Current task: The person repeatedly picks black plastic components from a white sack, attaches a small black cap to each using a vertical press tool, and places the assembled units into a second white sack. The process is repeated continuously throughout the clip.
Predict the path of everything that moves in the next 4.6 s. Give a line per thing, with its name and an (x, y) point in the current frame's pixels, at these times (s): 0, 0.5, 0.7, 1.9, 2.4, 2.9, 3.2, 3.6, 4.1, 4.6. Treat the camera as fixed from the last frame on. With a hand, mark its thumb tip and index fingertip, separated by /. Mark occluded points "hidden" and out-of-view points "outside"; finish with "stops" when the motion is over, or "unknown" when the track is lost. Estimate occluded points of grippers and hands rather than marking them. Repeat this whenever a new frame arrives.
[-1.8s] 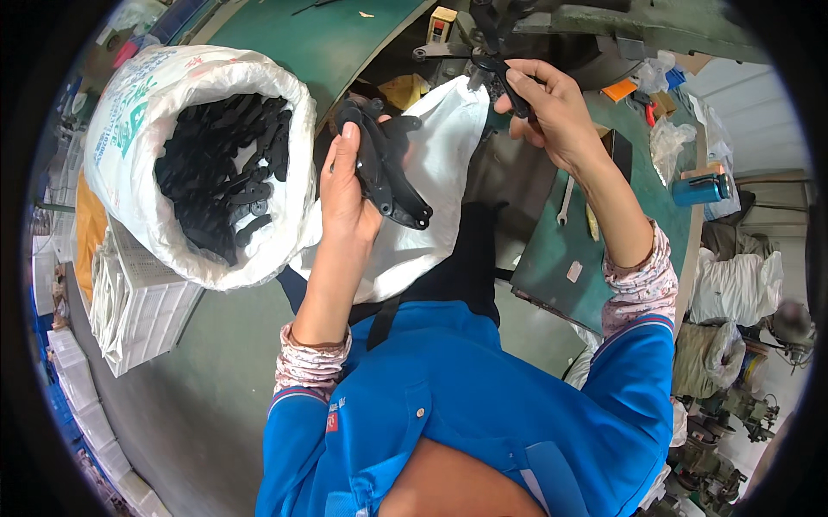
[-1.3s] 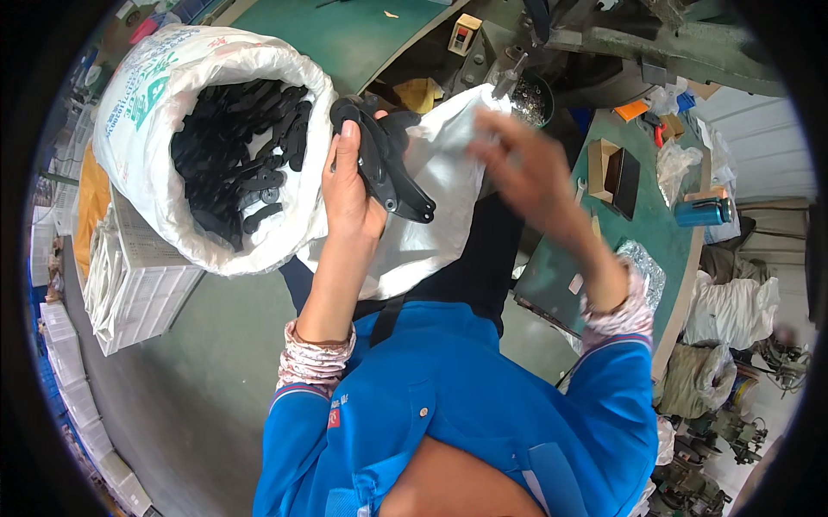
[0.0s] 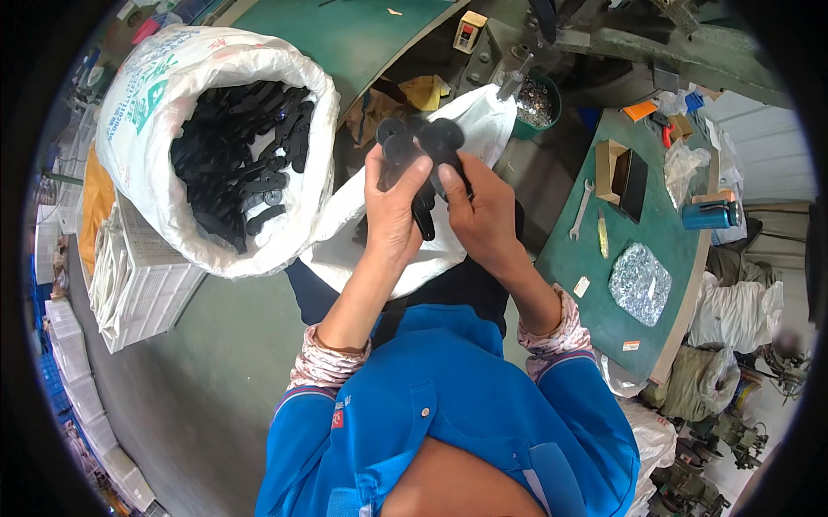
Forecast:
bunch of black plastic parts: (408, 165) (413, 168) (421, 169) (436, 181) (414, 190) (415, 182) (423, 177) (415, 181) (404, 183) (430, 202)
black plastic hinged arm: (446, 149) (463, 153) (481, 152) (521, 84) (529, 63) hidden hidden hidden hidden hidden
black plastic hinged arm: hidden hidden hidden hidden hidden (509, 149) (491, 149) (512, 76) (514, 79) hidden
left hand: (423, 160)/(402, 142) (442, 180)/(411, 139) (445, 186)/(415, 137) (454, 193)/(436, 143) (434, 204)/(412, 151) (436, 194)/(404, 142) (451, 190)/(428, 140) (422, 172)/(419, 141) (403, 167)/(415, 156) (444, 186)/(449, 176)
right hand: (444, 175)/(450, 160) (460, 181)/(467, 151) (489, 177)/(492, 142) (539, 85)/(529, 77) (544, 94)/(533, 87) (511, 142)/(497, 124) (509, 147)/(498, 122) (529, 67)/(518, 55) (536, 84)/(525, 94) (485, 154)/(479, 143)

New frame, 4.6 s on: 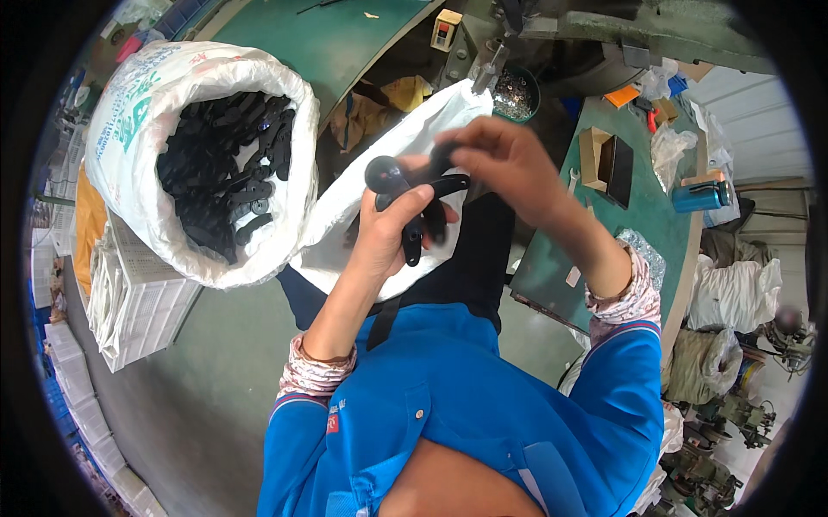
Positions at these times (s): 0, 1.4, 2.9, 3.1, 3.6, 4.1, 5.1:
plain white woven sack: (401, 181) (401, 181) (401, 181) (401, 181) (401, 181) (401, 181) (399, 164)
bunch of black plastic parts: (411, 200) (430, 208) hidden hidden hidden hidden hidden
black plastic hinged arm: (442, 158) (490, 70) hidden hidden hidden hidden hidden
black plastic hinged arm: hidden hidden hidden (505, 85) (491, 72) (498, 65) hidden
black plastic round-headed arm: hidden hidden (428, 219) (425, 222) (421, 221) (375, 207) (324, 31)
left hand: (424, 183)/(429, 174) (435, 190)/(432, 159) (432, 173)/(451, 184) (430, 177)/(451, 186) (419, 176)/(441, 182) (368, 178)/(378, 170) (318, 43)/(314, 35)
right hand: (464, 148)/(458, 138) (507, 66)/(501, 62) (483, 182)/(463, 151) (514, 85)/(506, 60) (507, 73)/(499, 62) (520, 76)/(504, 72) (459, 269)/(455, 258)

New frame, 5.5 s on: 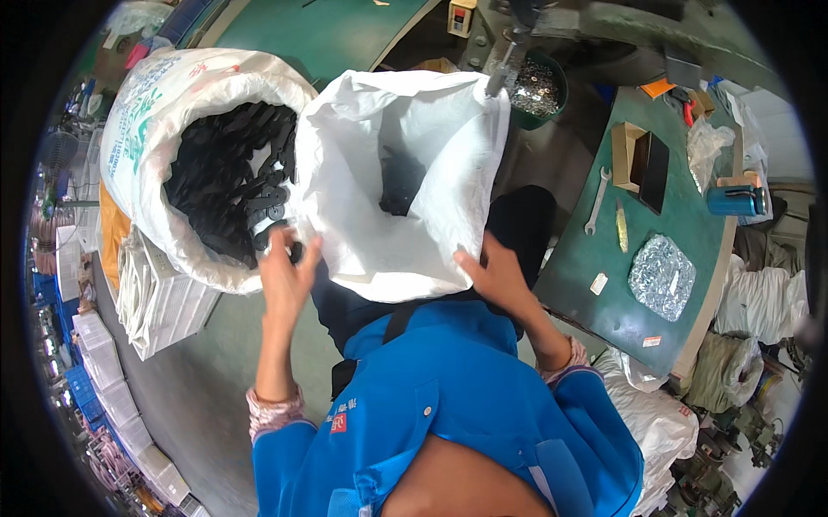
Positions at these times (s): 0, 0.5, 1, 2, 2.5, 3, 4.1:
plain white woven sack: (401, 184) (410, 174) (337, 194) (425, 185) (418, 175) (424, 166) (421, 161)
black plastic round-headed arm: (287, 243) (318, 227) (221, 272) (348, 112) (333, 123) (335, 95) (317, 157)
left hand: (319, 237)/(293, 230) (339, 212)/(335, 207) (240, 237)/(246, 217) (341, 124)/(343, 116) (327, 120)/(325, 113) (333, 100)/(327, 90) (338, 145)/(327, 136)
right hand: (465, 252)/(473, 236) (500, 148)/(498, 153) (389, 141)/(398, 136) (498, 206)/(486, 212) (488, 172)/(482, 176) (496, 182)/(491, 186) (527, 177)/(538, 170)

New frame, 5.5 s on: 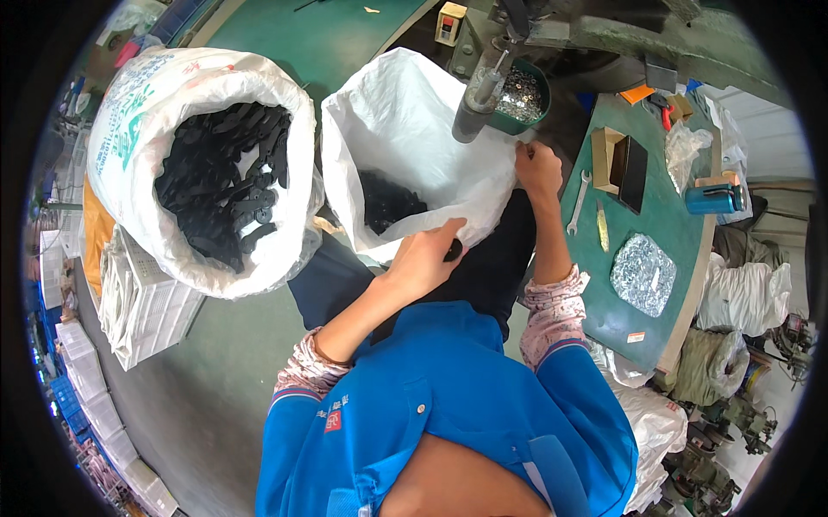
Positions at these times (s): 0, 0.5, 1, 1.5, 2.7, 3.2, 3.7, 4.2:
bunch of black plastic parts: hidden hidden hidden hidden (308, 198) (390, 199) (388, 168) (411, 168)
black plastic round-headed arm: (452, 249) (409, 245) (433, 232) (429, 226) (440, 187) (528, 118) (510, 82) hidden
left hand: (458, 251)/(461, 224) (380, 196)/(399, 159) (306, 147)/(264, 110) (300, 148)/(270, 116) (318, 198)/(314, 189) (403, 188)/(400, 165) (386, 145)/(377, 132) (426, 161)/(416, 145)
right hand: (519, 144)/(525, 150) (406, 253)/(401, 245) (429, 254)/(429, 249) (426, 249)/(425, 242) (445, 183)/(429, 175) (528, 114)/(524, 85) (513, 90)/(505, 74) (495, 198)/(479, 169)

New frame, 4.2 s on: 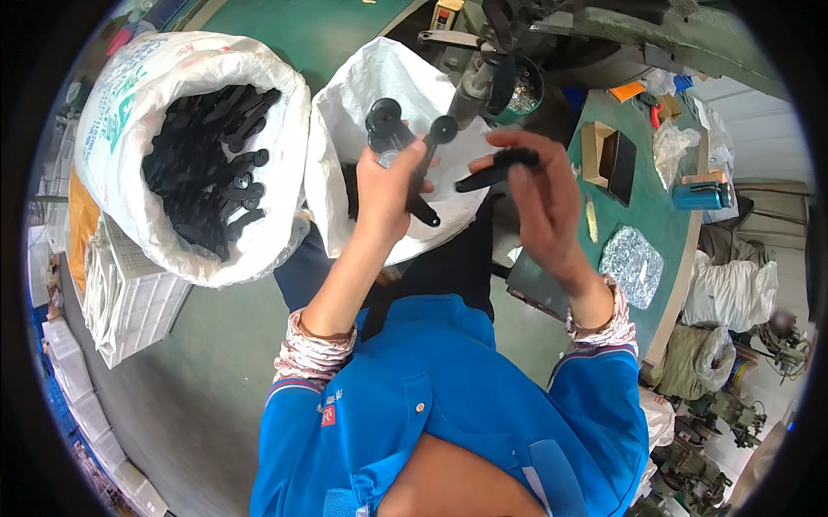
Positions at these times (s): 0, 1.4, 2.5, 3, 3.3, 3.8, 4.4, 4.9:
bunch of black plastic parts: (405, 153) (431, 167) (422, 178) (439, 205) (437, 229) (439, 195) (437, 186) (429, 193)
black plastic hinged arm: (498, 168) (456, 139) (495, 62) hidden hidden hidden hidden hidden
black plastic hinged arm: hidden hidden hidden (509, 141) (495, 142) (494, 56) (499, 57) hidden
left hand: (422, 146)/(411, 131) (459, 183)/(441, 153) (448, 176)/(449, 154) (453, 174)/(463, 174) (446, 164)/(468, 192) (432, 182)/(439, 160) (425, 163)/(440, 159) (411, 147)/(438, 142)
right hand: (492, 182)/(479, 151) (453, 167)/(467, 132) (510, 59)/(500, 50) (515, 141)/(494, 119) (507, 145)/(491, 127) (514, 47)/(498, 35) (539, 77)/(519, 83) (476, 145)/(476, 121)

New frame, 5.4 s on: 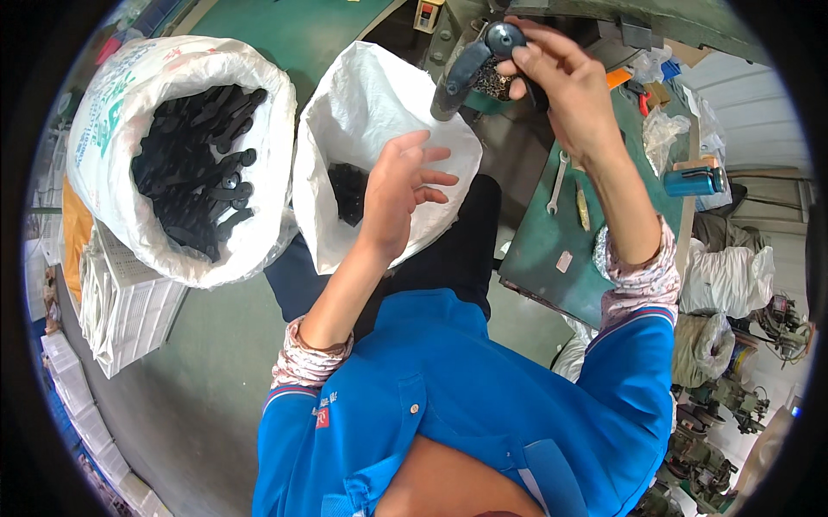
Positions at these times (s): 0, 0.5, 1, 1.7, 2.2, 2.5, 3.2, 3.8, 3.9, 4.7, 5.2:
plain white woven sack: (379, 149) (381, 159) (398, 156) (402, 147) (395, 150) stops
bunch of black plastic parts: hidden hidden hidden hidden hidden hidden (237, 184) (207, 164) (240, 166) (396, 191) (398, 199)
black plastic hinged arm: (499, 47) (479, 51) (422, 76) hidden hidden hidden hidden hidden hidden hidden hidden
black plastic round-headed arm: hidden hidden hidden hidden hidden hidden hidden hidden hidden (496, 154) (477, 143)
left hand: (412, 150)/(427, 135) (314, 181)/(278, 146) (310, 175)/(321, 145) (421, 235)/(419, 189) (364, 216)/(376, 191) (235, 233)/(223, 157) (247, 200)/(238, 175) (217, 151)/(224, 142) (252, 160)/(257, 144) (405, 197)/(431, 153) (413, 186)/(435, 149)
right hand: (517, 49)/(502, 32) (504, 61)/(492, 56) (459, 106)/(454, 96) (469, 152)/(469, 110) (467, 155)/(466, 123) (455, 163)/(456, 131) (444, 205)/(446, 177) (401, 212)/(394, 190) (387, 201)/(376, 182) (509, 142)/(480, 126) (479, 142)/(465, 127)

